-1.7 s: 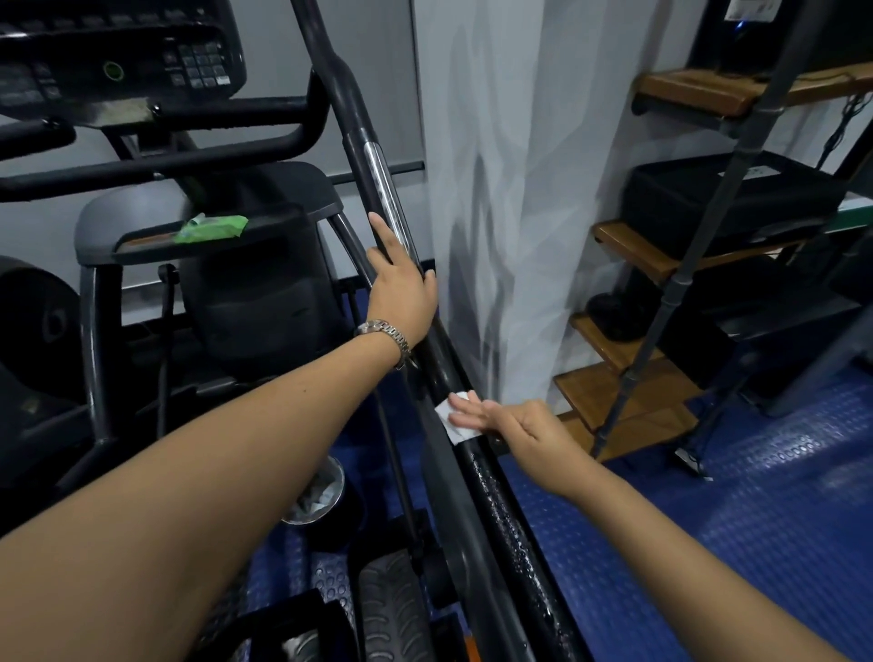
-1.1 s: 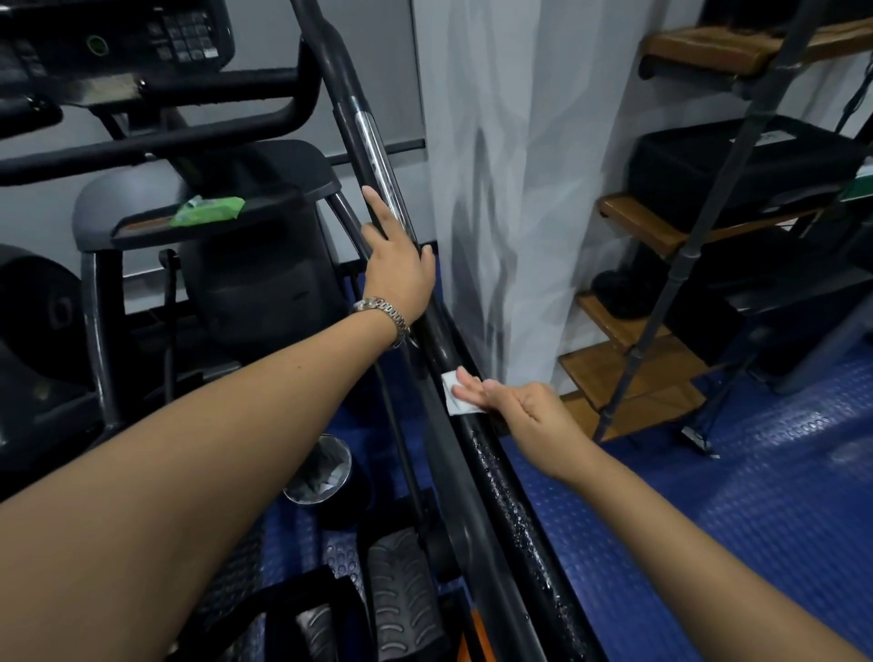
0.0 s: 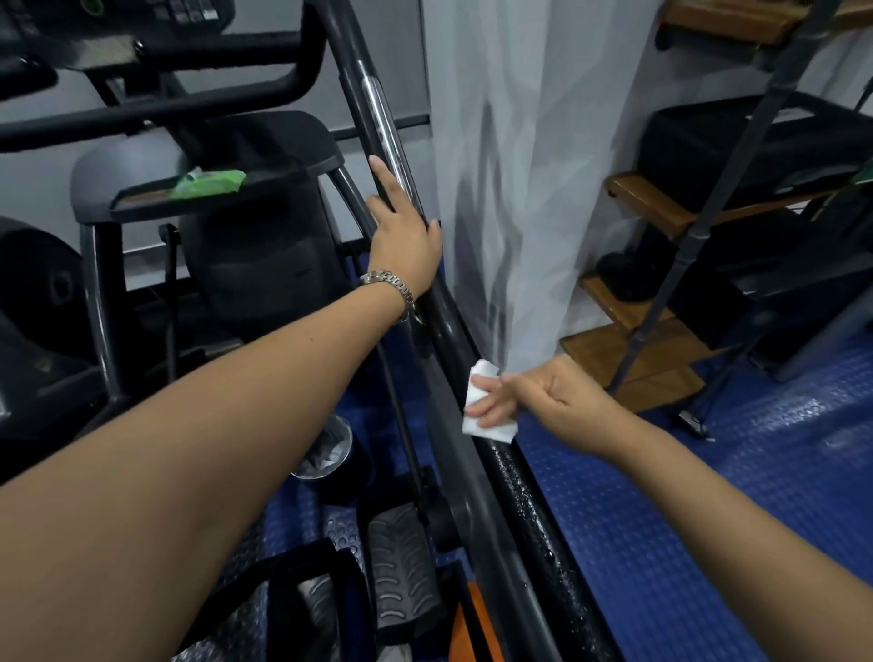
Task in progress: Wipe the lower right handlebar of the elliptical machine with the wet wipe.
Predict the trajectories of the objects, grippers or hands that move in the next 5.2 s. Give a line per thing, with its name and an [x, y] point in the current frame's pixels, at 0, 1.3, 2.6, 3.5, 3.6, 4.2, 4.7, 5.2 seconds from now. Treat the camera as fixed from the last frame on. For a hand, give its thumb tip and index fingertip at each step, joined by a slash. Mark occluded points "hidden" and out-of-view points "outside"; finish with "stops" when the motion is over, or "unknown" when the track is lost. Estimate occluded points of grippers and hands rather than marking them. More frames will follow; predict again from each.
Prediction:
white wet wipe: [487, 403] [504, 432] [513, 465] [518, 481] [531, 495] [519, 486] stops
left hand: [431, 216]/[369, 158] [432, 217]/[371, 158] [468, 327]/[411, 271] [485, 362]/[465, 323] [490, 366]/[485, 357] [487, 363]/[478, 380] stops
right hand: [494, 373]/[476, 415] [505, 406]/[490, 442] [517, 453]/[494, 484] [529, 469]/[512, 525] [543, 472]/[518, 505] [526, 481]/[500, 504] [539, 488]/[532, 509] [543, 485]/[517, 485]

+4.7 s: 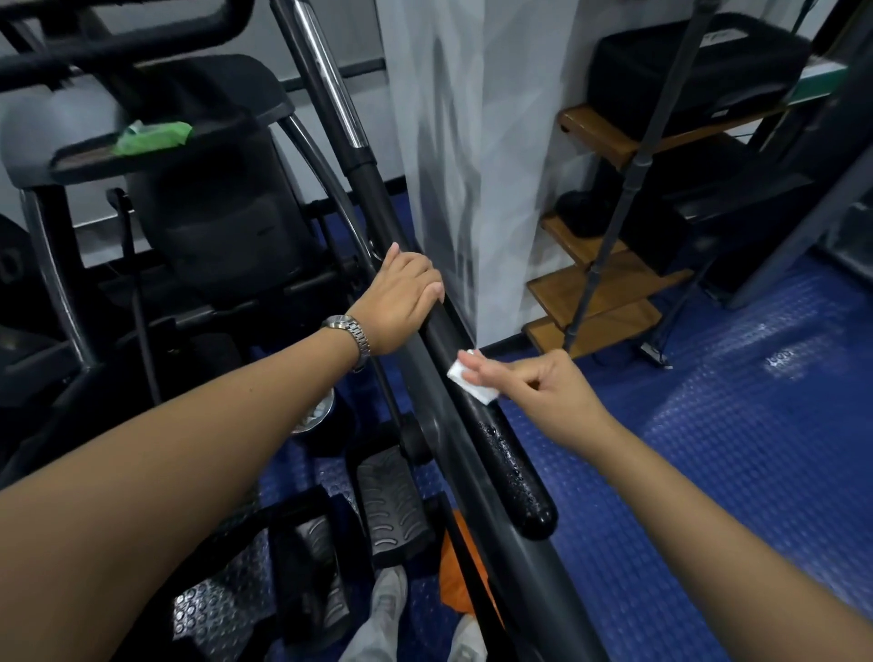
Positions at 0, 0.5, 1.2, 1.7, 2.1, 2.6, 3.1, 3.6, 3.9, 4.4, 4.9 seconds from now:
white wet wipe: [472, 378] [470, 377] [471, 386] [485, 396] [490, 401] [480, 405] [483, 399] [487, 418] [482, 414] [476, 422] [506, 444]
right hand: [479, 373]/[480, 400] [485, 373]/[465, 380] [482, 400]/[473, 392] [500, 415]/[489, 390] [499, 403]/[479, 399] [502, 381]/[455, 395] [466, 417]/[470, 394] [461, 449]/[490, 405] [454, 452]/[485, 393] [449, 438]/[466, 401] [499, 428]/[510, 418]

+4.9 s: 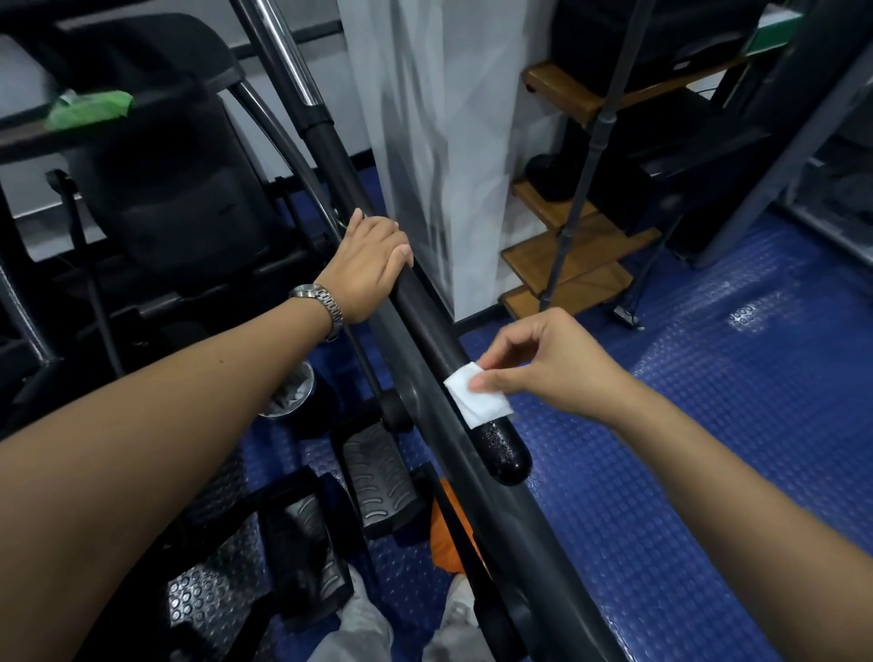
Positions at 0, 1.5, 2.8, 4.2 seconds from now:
white wet wipe: [477, 396] [505, 428] [487, 414] [475, 397]
left hand: [400, 244]/[404, 267] [466, 336]/[461, 355] [463, 336]/[461, 356] [401, 318]/[420, 302]
right hand: [470, 381]/[481, 370] [514, 437]/[495, 421] [494, 474]/[470, 434] [454, 435]/[440, 372]

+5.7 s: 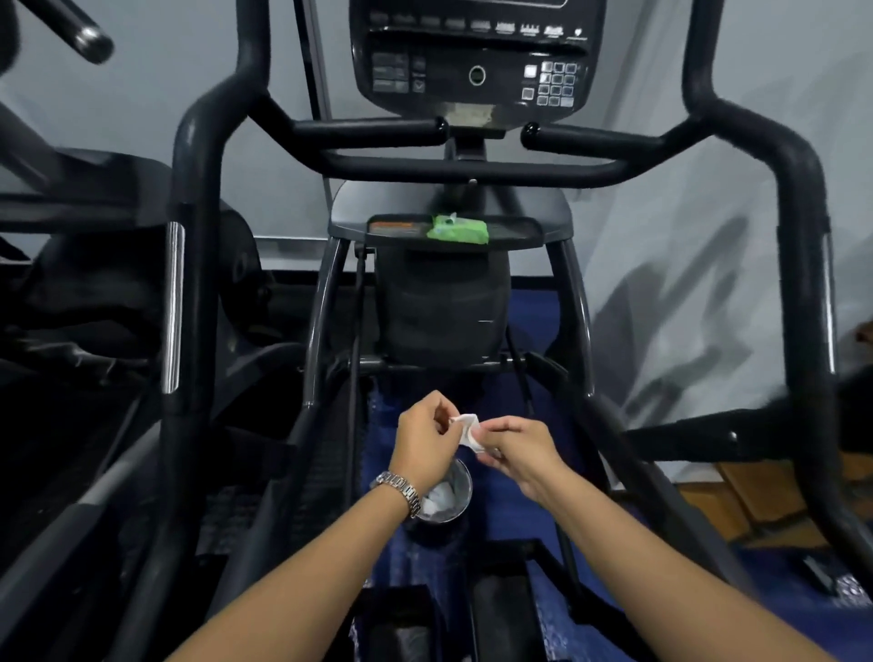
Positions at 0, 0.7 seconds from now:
white wet wipe: [468, 431] [451, 420]
left hand: [466, 417]/[457, 424] [443, 416]/[447, 412]
right hand: [472, 434]/[476, 433] [456, 416]/[450, 417]

